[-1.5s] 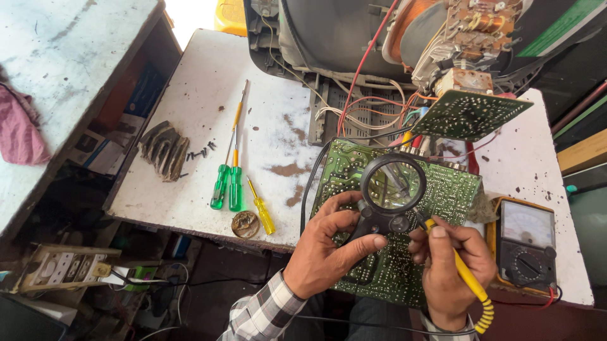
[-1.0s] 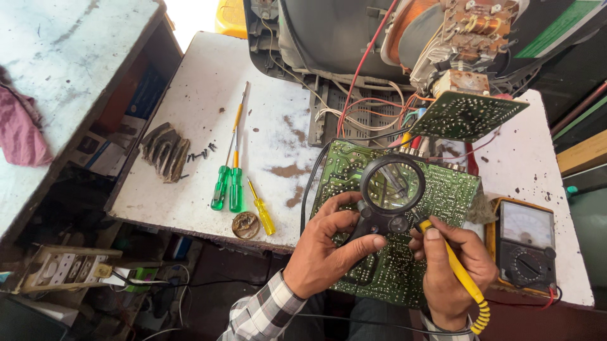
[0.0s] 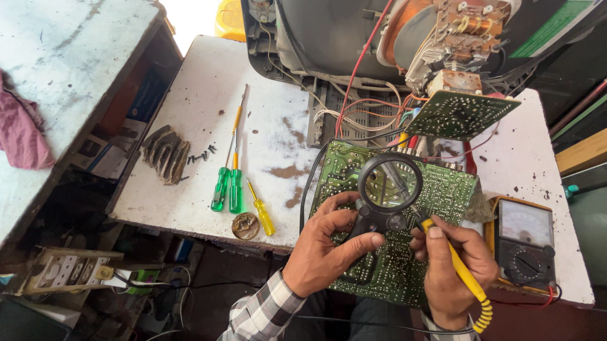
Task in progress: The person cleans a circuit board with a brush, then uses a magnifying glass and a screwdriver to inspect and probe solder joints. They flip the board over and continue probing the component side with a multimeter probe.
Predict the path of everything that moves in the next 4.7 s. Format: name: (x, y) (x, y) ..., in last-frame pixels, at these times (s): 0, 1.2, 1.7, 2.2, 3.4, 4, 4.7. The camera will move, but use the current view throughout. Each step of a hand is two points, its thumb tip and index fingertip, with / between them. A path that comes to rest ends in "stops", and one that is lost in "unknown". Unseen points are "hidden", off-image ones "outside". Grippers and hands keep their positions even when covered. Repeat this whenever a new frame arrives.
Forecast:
yellow soldering iron: (450, 253) (435, 253) (429, 253) (446, 259) (432, 257) stops
right hand: (437, 229)/(436, 219) (424, 233)/(430, 222) (418, 235)/(425, 223) (435, 238)/(439, 228) (419, 236)/(428, 223) stops

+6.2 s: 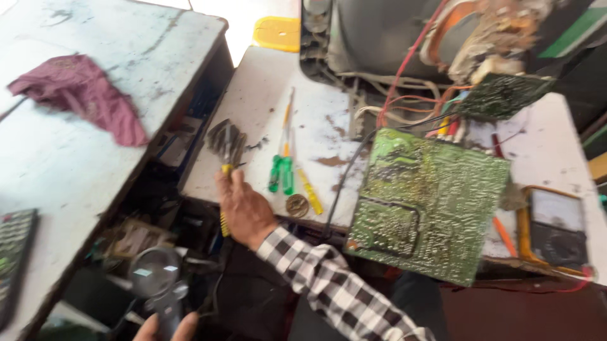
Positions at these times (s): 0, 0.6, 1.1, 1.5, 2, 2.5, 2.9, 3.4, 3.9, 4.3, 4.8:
black magnifying glass: hidden (189, 278) (256, 206) (308, 135) (315, 137) stops
small round flux tin: (297, 206) (297, 206) (297, 206) (297, 206) (297, 206) (297, 206) (267, 199) (264, 186) stops
small yellow screwdriver: (310, 192) (310, 192) (310, 192) (310, 192) (310, 192) (310, 192) (310, 192) (311, 189) (302, 183) (306, 189) (306, 189)
orange toothbrush: (504, 236) (504, 236) (504, 236) (504, 236) (504, 236) (504, 236) (504, 236) (504, 236) (504, 236) (496, 224) (551, 216)
right hand: (228, 193)/(225, 167) (223, 194)/(212, 166) (302, 306)/(296, 296) (446, 315)/(445, 311) (455, 303)/(456, 295) (447, 298)/(446, 293) (449, 294)/(449, 288) (491, 283)/(499, 274) (504, 284)/(509, 276) (508, 236)/(513, 229) (543, 222)/(549, 217)

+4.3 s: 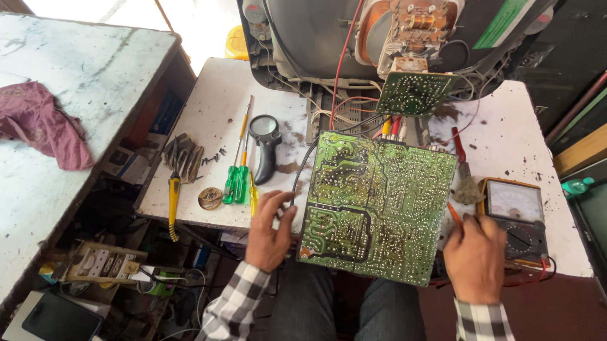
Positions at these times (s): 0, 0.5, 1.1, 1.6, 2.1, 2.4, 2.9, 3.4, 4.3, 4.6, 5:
small yellow screwdriver: (253, 196) (253, 196) (253, 196) (253, 196) (253, 196) (253, 196) (253, 196) (253, 196) (263, 216) (332, 252) (346, 266)
orange toothbrush: (455, 216) (494, 204) (377, 165) (372, 171) (448, 170) (454, 192) (405, 181) (464, 192) (449, 230) stops
left hand: (292, 209)/(290, 195) (304, 191)/(314, 179) (305, 188)/(322, 179) (307, 188)/(322, 178) (307, 187)/(323, 179) (305, 188)/(322, 179) (305, 189)/(319, 180) (300, 189)/(316, 183) (271, 235)/(263, 244) (327, 277)/(327, 279) (333, 241)/(332, 232)
right hand: (458, 228)/(464, 220) (479, 212)/(485, 206) (384, 180)/(384, 167) (385, 181)/(386, 183) (429, 178)/(429, 177) (457, 202)/(462, 195) (416, 188)/(419, 190) (465, 210)/(468, 202) (376, 260)/(378, 253) (336, 259)/(327, 252) (353, 275)/(348, 264)

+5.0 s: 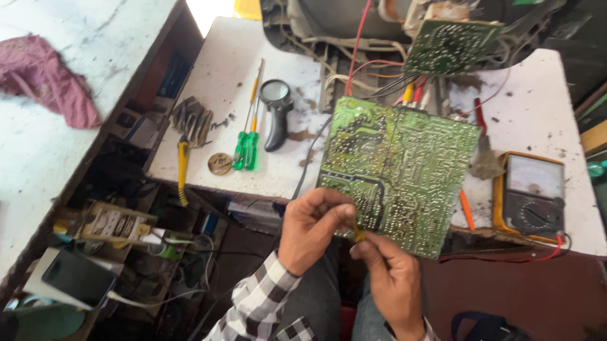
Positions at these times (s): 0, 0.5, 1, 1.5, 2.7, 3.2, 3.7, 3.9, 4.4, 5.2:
small yellow screwdriver: (358, 234) (360, 251) (491, 214) (443, 167) (437, 163) (440, 163) (445, 153) (466, 146) (471, 142) (428, 143)
large green circuit board: (396, 176) (396, 176) (396, 176) (395, 168) stops
left hand: (347, 209)/(346, 199) (321, 211)/(323, 224) (275, 164)/(281, 195) (315, 153)/(323, 149) (317, 161)/(323, 144) stops
right hand: (364, 243)/(359, 233) (367, 258)/(368, 251) (502, 202)/(489, 199) (427, 150)/(436, 148) (419, 142)/(430, 144) (421, 144)/(431, 140) (427, 141)/(431, 136) (437, 137)/(439, 131) (437, 137)/(437, 132) (410, 130)/(415, 124)

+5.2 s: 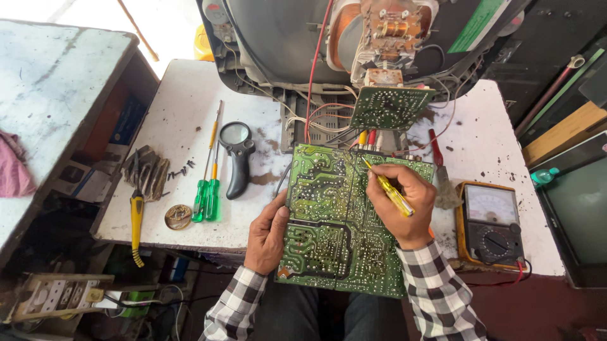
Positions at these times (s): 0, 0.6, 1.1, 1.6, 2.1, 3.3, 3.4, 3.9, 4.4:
small yellow screwdriver: (390, 189) (391, 194) (387, 189) (392, 186) (394, 183) (399, 172) (408, 168) (406, 169) (400, 183)
right hand: (371, 176)/(375, 170) (369, 178)/(374, 170) (371, 173)/(376, 172) (373, 169)/(377, 172) (375, 165)/(378, 167) (378, 163)/(379, 161) (379, 161)/(379, 158) (381, 162)/(380, 160) (377, 168)/(380, 165)

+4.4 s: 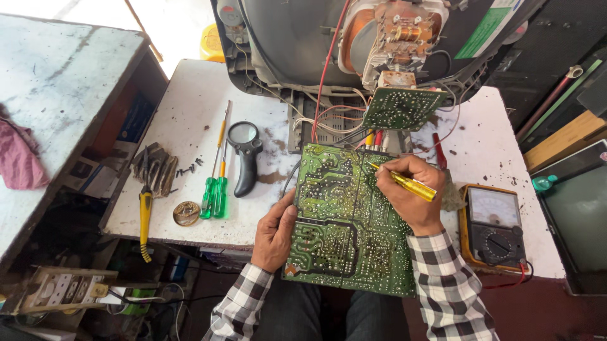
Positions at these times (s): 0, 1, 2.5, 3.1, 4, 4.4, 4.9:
small yellow screwdriver: (405, 183) (404, 187) (412, 150) (463, 226) (395, 215) (392, 206) (373, 211)
orange toothbrush: (437, 241) (437, 241) (437, 241) (437, 241) (376, 188) (379, 182) (357, 186)
right hand: (382, 167)/(385, 165) (380, 171)/(385, 171) (384, 162)/(383, 157) (453, 227)/(452, 232) (388, 203)/(390, 208) (385, 196)/(389, 215) (374, 200)/(378, 210)

